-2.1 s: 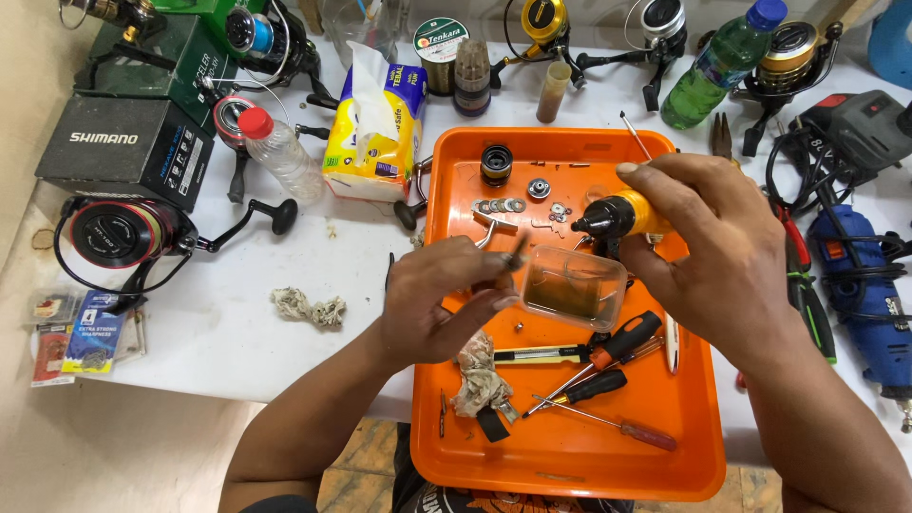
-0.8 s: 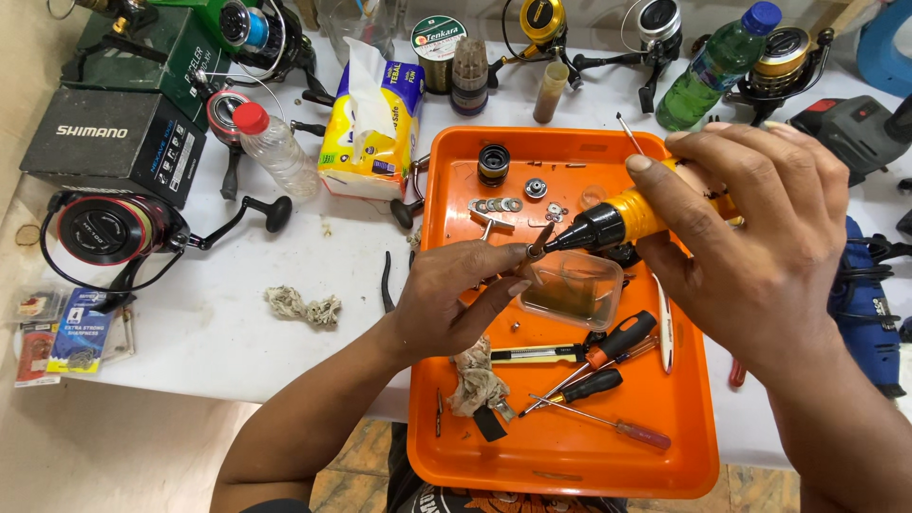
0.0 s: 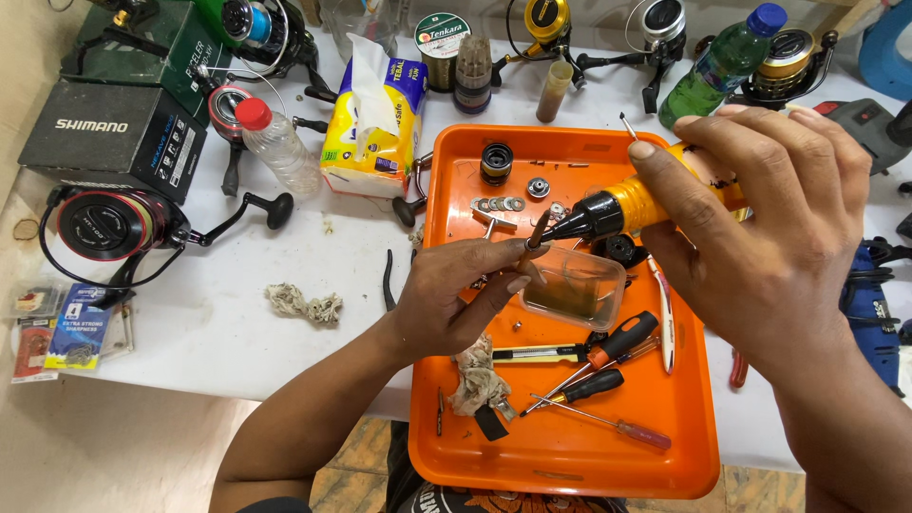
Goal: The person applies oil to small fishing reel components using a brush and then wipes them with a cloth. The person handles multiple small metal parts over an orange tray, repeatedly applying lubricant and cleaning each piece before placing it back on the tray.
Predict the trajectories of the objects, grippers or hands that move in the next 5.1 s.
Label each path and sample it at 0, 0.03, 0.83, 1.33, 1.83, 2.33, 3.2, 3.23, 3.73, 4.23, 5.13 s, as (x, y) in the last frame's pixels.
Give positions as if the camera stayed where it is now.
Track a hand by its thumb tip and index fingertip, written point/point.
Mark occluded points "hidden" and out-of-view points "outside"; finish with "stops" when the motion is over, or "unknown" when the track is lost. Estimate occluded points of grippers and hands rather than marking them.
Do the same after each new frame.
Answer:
orange oil bottle with black nozzle: (644, 200) (644, 200) (644, 197) (645, 194) (639, 195) (638, 193) (645, 189) (651, 186) (686, 43) (596, 77) (603, 81)
thin wooden paintbrush with a small bearing on its handle: (527, 251) (527, 251) (526, 250) (523, 248) (520, 247) (520, 247) (520, 248) (520, 248) (507, 244) (505, 230) (525, 251)
left hand: (518, 279)/(533, 247) (518, 279)/(533, 247) (519, 278)/(534, 243) (514, 275)/(538, 242) (510, 274)/(536, 240) (505, 272)/(538, 236) (505, 271)/(538, 235) (505, 271)/(538, 236) (504, 261)/(527, 228) (503, 257)/(517, 221) (516, 274)/(526, 248)
right hand: (638, 187)/(636, 152) (640, 186)/(636, 152) (635, 204)/(638, 151) (648, 184)/(641, 147) (639, 192)/(632, 149) (637, 197)/(632, 143) (658, 168)/(643, 133) (663, 161)/(647, 129) (665, 46)/(689, 15) (591, 79)/(605, 58) (518, 272)/(535, 232)

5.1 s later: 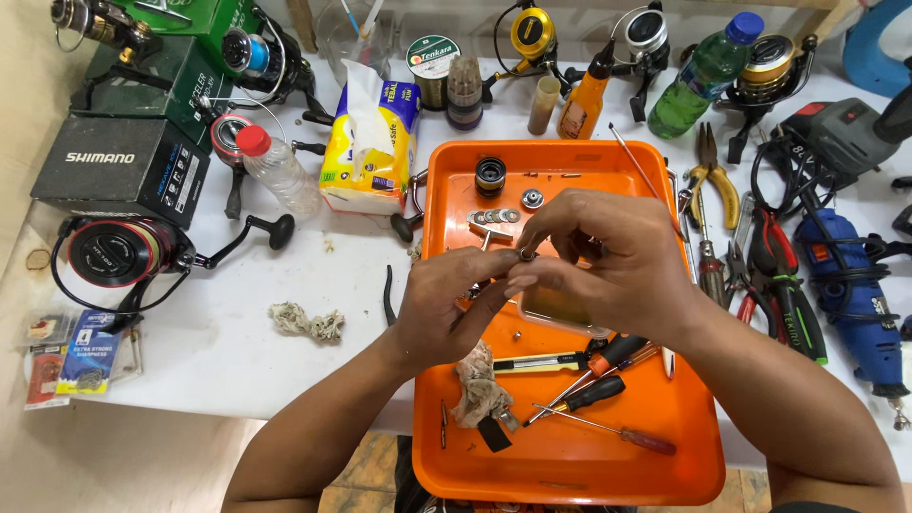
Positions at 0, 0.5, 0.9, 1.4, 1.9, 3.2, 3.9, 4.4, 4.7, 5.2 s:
thin wooden paintbrush with a small bearing on its handle: (516, 262) (516, 264) (521, 264) (523, 269) (513, 277) (528, 268) (526, 270) (571, 246) (527, 277) (513, 301)
left hand: (509, 284)/(518, 259) (512, 286)/(522, 266) (511, 284)/(522, 267) (513, 288)/(526, 271) (511, 291)/(528, 281) (519, 291)/(530, 265) (515, 287)/(528, 267) (554, 265)/(574, 245) (560, 288)/(543, 286) (547, 320)/(508, 321)
right hand: (509, 283)/(524, 243) (541, 256)/(526, 248) (538, 272)/(532, 236) (580, 350)/(517, 245) (620, 366)/(505, 260) (753, 260)/(606, 179) (775, 232)/(629, 179) (816, 258)/(647, 158) (724, 262)/(662, 228) (660, 330)/(591, 260)

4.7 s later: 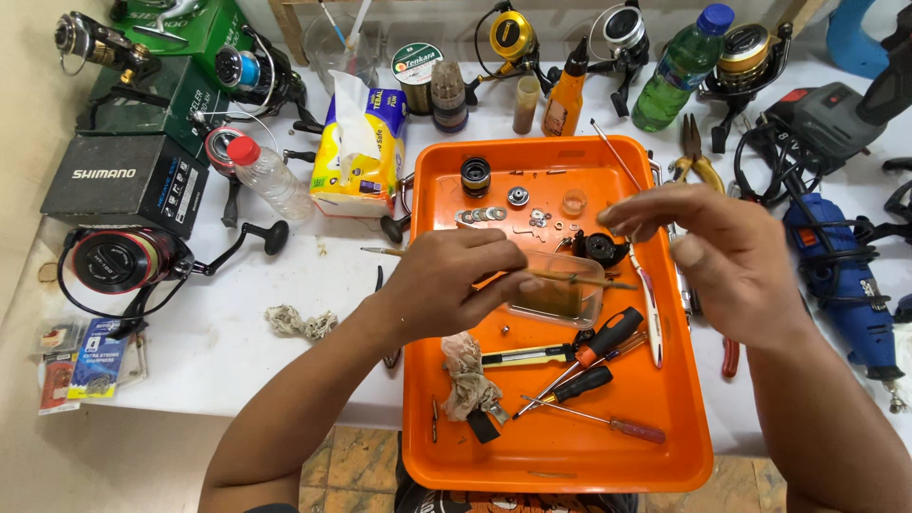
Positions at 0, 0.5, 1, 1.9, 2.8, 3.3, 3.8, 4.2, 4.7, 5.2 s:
thin wooden paintbrush with a small bearing on its handle: (499, 269) (491, 294) (486, 290) (486, 295) (441, 295) (449, 291) (468, 280) (476, 280) (495, 286) (505, 289)
left hand: (529, 278)/(516, 278) (522, 311)/(488, 315) (513, 300)/(481, 316) (514, 304)/(479, 322) (521, 291)/(475, 300) (520, 292)/(483, 296) (514, 287)/(487, 291) (512, 287)/(487, 293) (515, 295)/(492, 304) (512, 297)/(481, 311)
right hand: (675, 244)/(623, 215) (624, 314)/(551, 248) (613, 265)/(570, 203) (579, 291)/(542, 249) (535, 303)/(556, 273) (534, 312)/(579, 288) (530, 306)/(576, 289) (528, 298)/(558, 278) (517, 316)/(571, 290) (525, 310)/(573, 301)

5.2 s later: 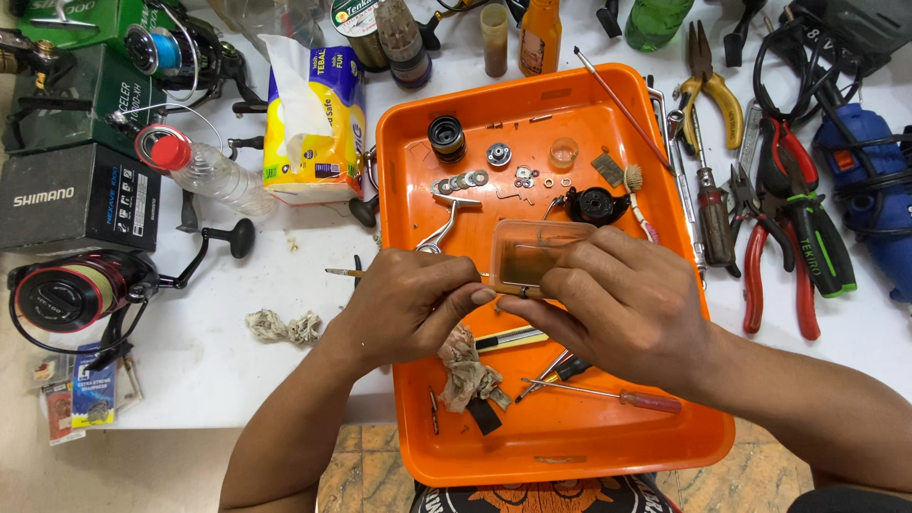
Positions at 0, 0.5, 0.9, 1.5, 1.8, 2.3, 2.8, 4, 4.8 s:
thin wooden paintbrush with a small bearing on its handle: (477, 284) (474, 287) (475, 293) (434, 283) (426, 282) stops
left hand: (487, 291)/(457, 306) (481, 287)/(454, 309) (482, 296)/(451, 315) (486, 282)/(449, 298) (484, 282)/(447, 295) (482, 279)/(451, 293) (483, 278)/(448, 294) stops
right hand: (500, 310)/(555, 295) (499, 312)/(547, 297) (497, 316)/(546, 301) (498, 302)/(560, 282) (500, 294)/(552, 278) (499, 306)/(547, 270) (501, 313)/(553, 275) (505, 283)/(555, 278) (511, 282)/(557, 272)

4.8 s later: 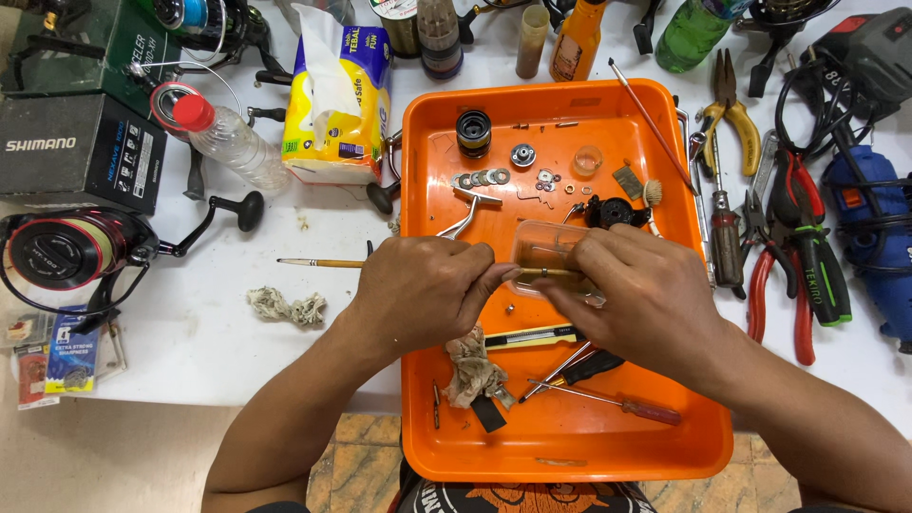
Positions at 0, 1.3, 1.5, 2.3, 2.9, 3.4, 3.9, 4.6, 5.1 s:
orange oil bottle with black nozzle: (579, 38) (579, 32) (579, 34) (608, 49) (543, 93) (518, 72) (509, 69) (504, 64) (497, 63)
thin wooden paintbrush with a small bearing on its handle: (449, 268) (452, 220) (449, 215) (448, 212) (416, 181) (402, 171) stops
left hand: (509, 270)/(470, 280) (455, 225)/(467, 213) (447, 217)/(459, 202) (456, 217)/(457, 204) (419, 195)/(422, 176) (399, 192)/(406, 161) (398, 192)/(404, 162) (396, 193)/(408, 159) (397, 193)/(409, 156)
right hand: (535, 282)/(584, 276) (577, 59)/(606, 30) (575, 60)/(609, 42) (603, 64)/(612, 9) (585, 75)/(569, 42) (592, 41)/(557, 13) (598, 33)/(561, 6) (599, 26)/(568, 8) (605, 25)/(562, 6)

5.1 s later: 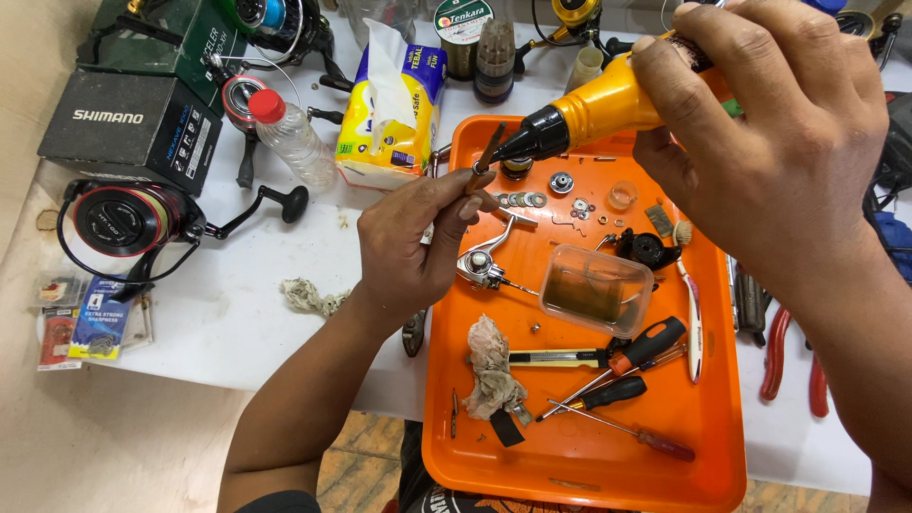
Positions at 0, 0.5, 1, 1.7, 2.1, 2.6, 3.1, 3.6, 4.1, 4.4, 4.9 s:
orange oil bottle with black nozzle: (610, 100) (714, 29) (673, 38) (623, 74) (636, 74) stops
thin wooden paintbrush with a small bearing on its handle: (473, 180) (470, 178) (460, 166) (486, 190) (505, 214) (526, 257) (533, 272) (547, 279) stops
left hand: (471, 204)/(485, 171) (463, 202)/(484, 171) (446, 190)/(450, 164) (475, 207)/(481, 188) (496, 223)/(511, 206) (525, 259)/(542, 249) (532, 273)/(552, 268) (530, 278)/(544, 281) (529, 270)/(547, 273) (536, 280)/(551, 278) (539, 282)/(551, 277)
right hand: (686, 76)/(651, 56) (693, 49)/(752, 34) (657, 50)/(677, 18) (617, 94)/(635, 61) (670, 70)/(691, 33) (567, 273)/(615, 229) (557, 292)/(621, 268) (560, 299)/(618, 277) (551, 308)/(619, 274) (549, 304)/(612, 273) (555, 295)/(612, 273)

